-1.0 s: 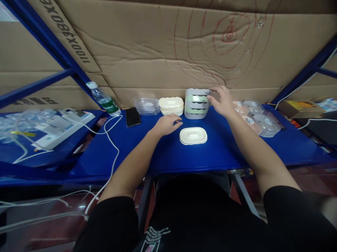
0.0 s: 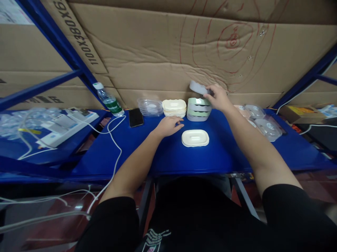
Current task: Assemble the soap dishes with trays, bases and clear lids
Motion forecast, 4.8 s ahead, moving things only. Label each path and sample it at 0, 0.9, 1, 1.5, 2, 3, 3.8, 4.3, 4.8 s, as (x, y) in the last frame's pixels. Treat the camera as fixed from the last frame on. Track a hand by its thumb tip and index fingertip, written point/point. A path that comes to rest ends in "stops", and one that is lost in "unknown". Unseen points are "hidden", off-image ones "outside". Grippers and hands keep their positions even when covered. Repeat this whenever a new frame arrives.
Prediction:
lavender slotted soap dish base: (199, 88) (198, 128) (198, 129) (194, 127) (194, 135) stops
left hand: (182, 125)/(184, 121) (193, 140)/(195, 110) (193, 140)/(197, 114) (191, 139)/(190, 118) (187, 146)/(192, 130) (187, 146)/(193, 128) (186, 146)/(195, 129) (186, 144)/(192, 127) (186, 145)/(192, 127)
right hand: (202, 95)/(203, 90) (197, 124)/(194, 121) (197, 125)/(194, 123) (197, 139)/(192, 117) (201, 145)/(192, 126) (200, 147)/(191, 124) (200, 148)/(190, 123) (198, 147)/(189, 120) (198, 146)/(189, 124)

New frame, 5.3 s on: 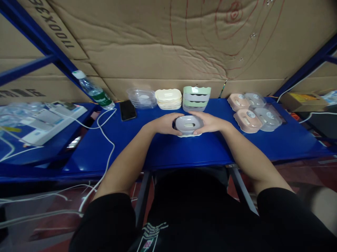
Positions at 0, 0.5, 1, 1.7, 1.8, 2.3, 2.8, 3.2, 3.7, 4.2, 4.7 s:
clear lid with sticker: (142, 97) (142, 97) (142, 97) (142, 97) (142, 97) (143, 96) (142, 95) (141, 95) (141, 93) (147, 85) (185, 112)
left hand: (182, 136)/(187, 116) (180, 137)/(188, 119) (180, 135)/(186, 117) (179, 137)/(185, 120) (178, 136)/(183, 118) (150, 101)/(148, 94) (147, 102)/(147, 98) (148, 102)/(147, 99) (147, 102)/(143, 99) (149, 86)/(151, 90) (182, 114)/(178, 98)
right hand: (194, 136)/(186, 112) (192, 137)/(184, 114) (192, 135)/(185, 114) (191, 138)/(185, 116) (191, 138)/(185, 116) (189, 138)/(184, 116) (188, 139)/(182, 116) (188, 138)/(182, 116) (188, 138)/(182, 116) (187, 129)/(187, 98) (190, 126)/(187, 101)

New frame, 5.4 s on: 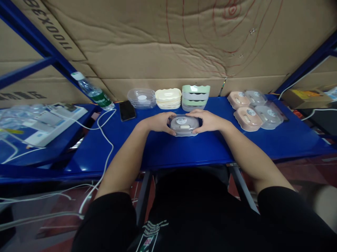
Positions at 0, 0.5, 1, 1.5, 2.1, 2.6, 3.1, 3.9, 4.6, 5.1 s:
lavender slotted soap dish base: (184, 127) (186, 128) (186, 127) (185, 127) (202, 123) (222, 110) (220, 103) (224, 102) stops
clear lid with sticker: (184, 123) (187, 123) (185, 123) (185, 122) (201, 119) (222, 105) (220, 101) (224, 98) stops
cream oval soap tray: (168, 94) (168, 94) (168, 94) (168, 94) (168, 94) (168, 94) (168, 94) (168, 95) (154, 79) (183, 95)
left hand: (175, 135)/(180, 119) (177, 136)/(180, 118) (176, 136)/(179, 120) (177, 135)/(180, 120) (179, 134)/(180, 117) (179, 129)/(179, 116) (177, 122)/(176, 113) (168, 111)/(165, 99) (156, 97)/(154, 96) (167, 102)/(168, 97)
right hand: (192, 134)/(183, 115) (196, 134)/(185, 115) (194, 135)/(184, 117) (191, 136)/(182, 116) (205, 127)/(198, 119) (216, 111)/(220, 105) (214, 111)/(219, 101) (211, 110)/(216, 97) (208, 106)/(211, 93) (195, 112)/(196, 93)

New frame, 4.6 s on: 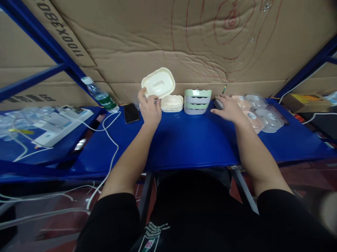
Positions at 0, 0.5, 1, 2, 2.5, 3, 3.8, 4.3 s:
cream oval soap tray: (158, 83) (186, 99) (190, 125) (189, 134) stops
green slotted soap dish base: (198, 94) (198, 94) (198, 94) (198, 94) (196, 94) (198, 82) (186, 113) (188, 112)
left hand: (159, 100)/(157, 99) (170, 105)/(171, 101) (184, 117)/(185, 117) (184, 128)/(185, 125) (184, 128)/(185, 124) (185, 128)/(185, 122) (178, 114)/(191, 114) (184, 129)/(190, 106)
right hand: (210, 110)/(213, 97) (197, 115)/(198, 97) (197, 119)/(200, 118) (198, 112)/(198, 109) (201, 97)/(203, 87) (204, 97)/(204, 96) (193, 112)/(190, 113) (204, 102)/(203, 99)

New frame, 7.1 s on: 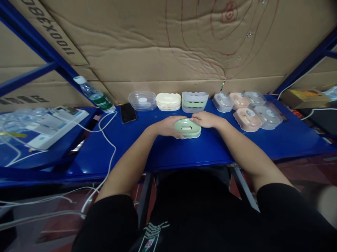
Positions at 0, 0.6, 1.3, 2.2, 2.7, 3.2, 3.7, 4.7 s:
clear lid with sticker: (142, 99) (142, 99) (142, 97) (192, 99) (184, 120) (184, 124) (184, 124) (188, 123)
left hand: (183, 140)/(189, 119) (161, 106)/(158, 99) (145, 103)/(147, 103) (181, 107)/(182, 112) (182, 132)/(181, 107) (179, 137)/(183, 116) stops
right hand: (190, 119)/(193, 123) (189, 120)/(193, 122) (189, 120)/(190, 121) (184, 119)/(188, 89) (189, 131)/(178, 113) (190, 134)/(178, 119) (190, 135)/(178, 118) (184, 129)/(178, 116)

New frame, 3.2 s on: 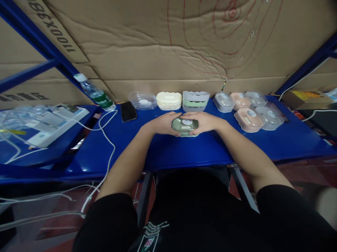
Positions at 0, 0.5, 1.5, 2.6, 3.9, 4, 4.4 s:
green slotted soap dish base: (185, 128) (185, 127) (189, 127) (221, 121) (229, 123) stops
clear lid with sticker: (185, 124) (185, 123) (189, 122) (221, 118) (230, 119) stops
left hand: (179, 137)/(183, 115) (180, 137)/(185, 114) (181, 137)/(184, 113) (181, 129)/(181, 114) stops
right hand: (190, 134)/(179, 119) (190, 134)/(178, 117) (184, 128)/(179, 115) (211, 119)/(215, 109) (209, 104)/(215, 97) (204, 103)/(209, 93) (195, 109)/(201, 90)

